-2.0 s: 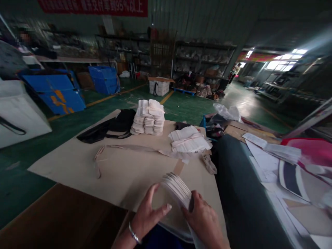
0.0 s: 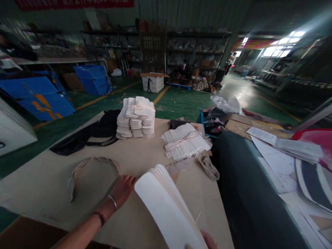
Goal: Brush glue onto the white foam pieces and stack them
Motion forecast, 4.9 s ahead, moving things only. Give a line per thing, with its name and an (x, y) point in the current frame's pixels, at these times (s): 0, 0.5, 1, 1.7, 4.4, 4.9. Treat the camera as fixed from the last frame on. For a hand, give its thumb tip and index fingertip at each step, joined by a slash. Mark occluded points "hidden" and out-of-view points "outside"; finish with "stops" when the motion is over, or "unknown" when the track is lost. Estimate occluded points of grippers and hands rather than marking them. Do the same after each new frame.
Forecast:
long beige fabric strip: (118, 170) (125, 171) (125, 171) (129, 172) hidden hidden
left hand: (132, 184)/(138, 183) (147, 169)/(152, 178) (158, 170)/(155, 171) (160, 169)/(158, 174) unknown

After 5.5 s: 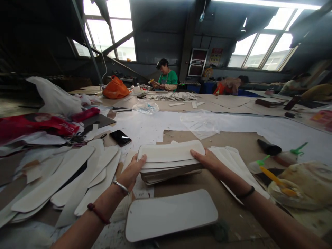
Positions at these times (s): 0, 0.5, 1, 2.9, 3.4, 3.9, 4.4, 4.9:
thick stack of white oblong foam pieces: (171, 159) (172, 155) (145, 154) (72, 214) (80, 208) (88, 203) outside hidden
left hand: (146, 153)/(145, 151) (146, 151)/(140, 148) (109, 158)/(111, 149) unknown

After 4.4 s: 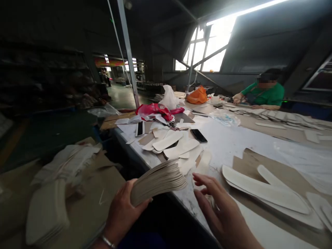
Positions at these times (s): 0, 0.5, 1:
thick stack of white oblong foam pieces: (158, 181) (142, 214) (140, 214)
left hand: (146, 195)/(138, 181) (135, 231)/(123, 214) (131, 234)/(122, 215)
right hand: (199, 193)/(193, 177) (172, 238)/(164, 215) (168, 239)/(159, 213)

